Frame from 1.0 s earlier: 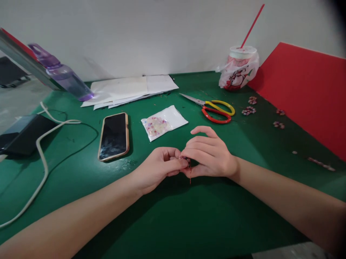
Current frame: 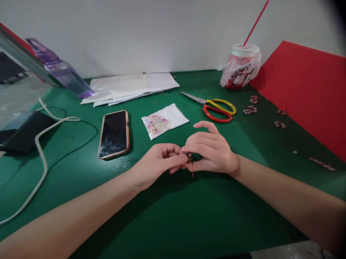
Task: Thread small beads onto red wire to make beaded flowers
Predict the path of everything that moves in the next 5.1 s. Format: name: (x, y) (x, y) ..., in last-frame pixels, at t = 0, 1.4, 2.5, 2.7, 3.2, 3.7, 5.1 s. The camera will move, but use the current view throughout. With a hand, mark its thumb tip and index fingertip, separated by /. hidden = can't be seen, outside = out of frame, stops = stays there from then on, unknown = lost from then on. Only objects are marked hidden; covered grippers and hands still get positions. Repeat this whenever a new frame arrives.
beaded flower on red wire: (189, 157) (188, 160) (178, 146) (179, 147) (179, 143) stops
left hand: (190, 159)/(187, 162) (184, 162)/(186, 164) (181, 153)/(175, 153) (179, 150)/(174, 153) (177, 148)/(179, 148) (178, 148)/(180, 150) (179, 144)/(181, 145)
right hand: (183, 164)/(185, 155) (182, 163)/(190, 159) (192, 146)/(190, 142) (184, 154)/(182, 151) (184, 147)/(181, 145) (184, 145)/(182, 148) (182, 144)/(180, 147)

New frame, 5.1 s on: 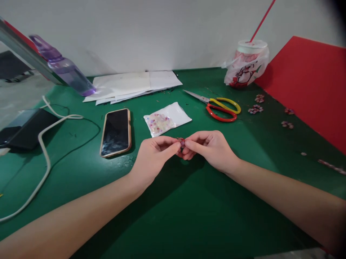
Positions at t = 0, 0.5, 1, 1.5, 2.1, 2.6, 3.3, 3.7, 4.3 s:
beaded flower on red wire: (182, 143) (182, 143) (182, 143) (180, 140) (177, 139) (174, 134) (185, 140) (185, 142) (185, 147)
left hand: (182, 143)/(184, 144) (183, 143)/(184, 145) (182, 143)/(184, 148) (180, 139)/(183, 142) (184, 147)/(178, 142) (177, 138)/(172, 137) (184, 147)/(181, 135) (186, 151)/(184, 139) (186, 153)/(185, 143)
right hand: (186, 143)/(183, 146) (185, 143)/(183, 145) (185, 143)/(183, 146) (187, 141)/(181, 142) (188, 148)/(177, 142) (205, 127)/(199, 122) (190, 141)/(186, 135) (190, 142)/(183, 135) (188, 145)/(180, 142)

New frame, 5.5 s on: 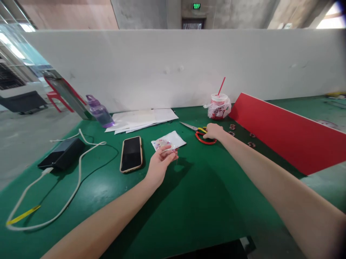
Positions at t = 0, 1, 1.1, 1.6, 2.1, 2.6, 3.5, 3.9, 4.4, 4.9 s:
beaded flower on red wire: (175, 153) (164, 151) (163, 151) (163, 147) (158, 146) (157, 148) (164, 153) (165, 154) hidden hidden
red and yellow scissors: (200, 132) (202, 131) (203, 129) (207, 131) (194, 144) (190, 151) (190, 152) (190, 153) stops
left hand: (175, 153)/(171, 147) (161, 150)/(160, 149) (161, 150)/(160, 149) (160, 151)/(161, 145) (155, 149)/(156, 144) (154, 149)/(154, 146) (164, 158)/(163, 152) (166, 160)/(165, 153) (166, 158)/(166, 154) (166, 158)/(166, 156)
right hand: (206, 137)/(207, 133) (202, 137)/(201, 131) (203, 137)/(201, 131) (199, 139)/(205, 136) (190, 155)/(198, 143) (187, 162)/(195, 146) (188, 158)/(194, 146) (190, 158)/(194, 148) (190, 160)/(194, 149) (192, 163)/(197, 154)

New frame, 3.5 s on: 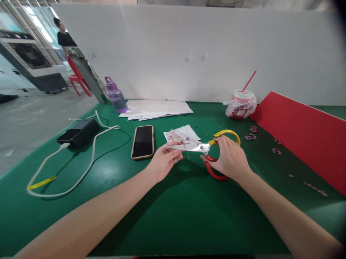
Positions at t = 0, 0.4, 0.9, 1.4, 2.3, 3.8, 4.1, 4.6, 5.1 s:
red and yellow scissors: (208, 149) (208, 150) (207, 151) (207, 153) (218, 140) (206, 157) stops
right hand: (205, 155)/(213, 143) (206, 156)/(213, 145) (207, 158)/(212, 147) (208, 161)/(214, 152) (208, 149)/(216, 144) (200, 170)/(207, 163) stops

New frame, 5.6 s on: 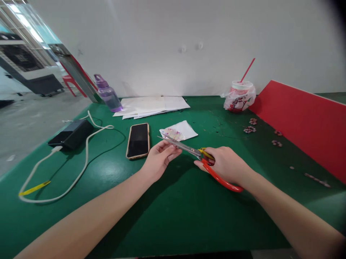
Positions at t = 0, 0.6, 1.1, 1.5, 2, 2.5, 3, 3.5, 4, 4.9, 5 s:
beaded flower on red wire: (175, 145) (175, 145) (177, 144) (178, 148) (187, 154) (193, 161) (193, 164) (194, 165) (194, 166) (190, 159) (190, 158)
red and yellow scissors: (202, 155) (205, 149) (208, 144) (201, 152) (199, 154) stops
left hand: (175, 146)/(174, 143) (175, 145)/(172, 143) (175, 145)/(173, 143) (177, 147)/(177, 144) (186, 156)/(185, 153) (191, 162)/(190, 160) (192, 165)/(190, 162) (193, 166)/(191, 163) (193, 168)/(192, 164) (189, 159)/(190, 155) (189, 159)/(190, 155)
right hand: (197, 163)/(210, 164) (200, 153)/(215, 159) (206, 151)/(217, 151) (203, 159)/(207, 154) (200, 154)/(197, 151) (196, 161)/(196, 161) (195, 163)/(193, 165) (195, 165)/(195, 166) (195, 167)/(195, 169) (194, 164)/(192, 157) (194, 165)/(193, 157)

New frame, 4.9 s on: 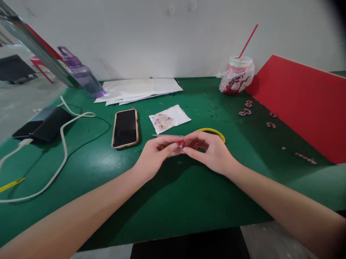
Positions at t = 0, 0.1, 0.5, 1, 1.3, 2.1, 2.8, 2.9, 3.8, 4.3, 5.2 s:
beaded flower on red wire: (181, 145) (181, 144) (180, 143) (183, 144) (183, 145) (181, 145) (183, 142) (184, 144) (192, 131) (248, 113) hidden
left hand: (179, 146)/(180, 141) (179, 146)/(180, 141) (180, 149)/(179, 142) (182, 152)/(183, 141) (180, 149)/(181, 142) (183, 152)/(181, 143) (186, 151)/(182, 143) (184, 150)/(183, 141) (179, 144)/(181, 137) (178, 146)/(183, 145) (178, 146)/(183, 148)
right hand: (184, 151)/(183, 143) (185, 152)/(183, 143) (183, 153)/(182, 147) (186, 144)/(184, 147) (186, 144)/(189, 149) (184, 148)/(183, 149) (185, 146)/(186, 149) (186, 145)/(187, 148) (193, 131)/(194, 135) (248, 114)/(246, 114) (233, 122)/(224, 117)

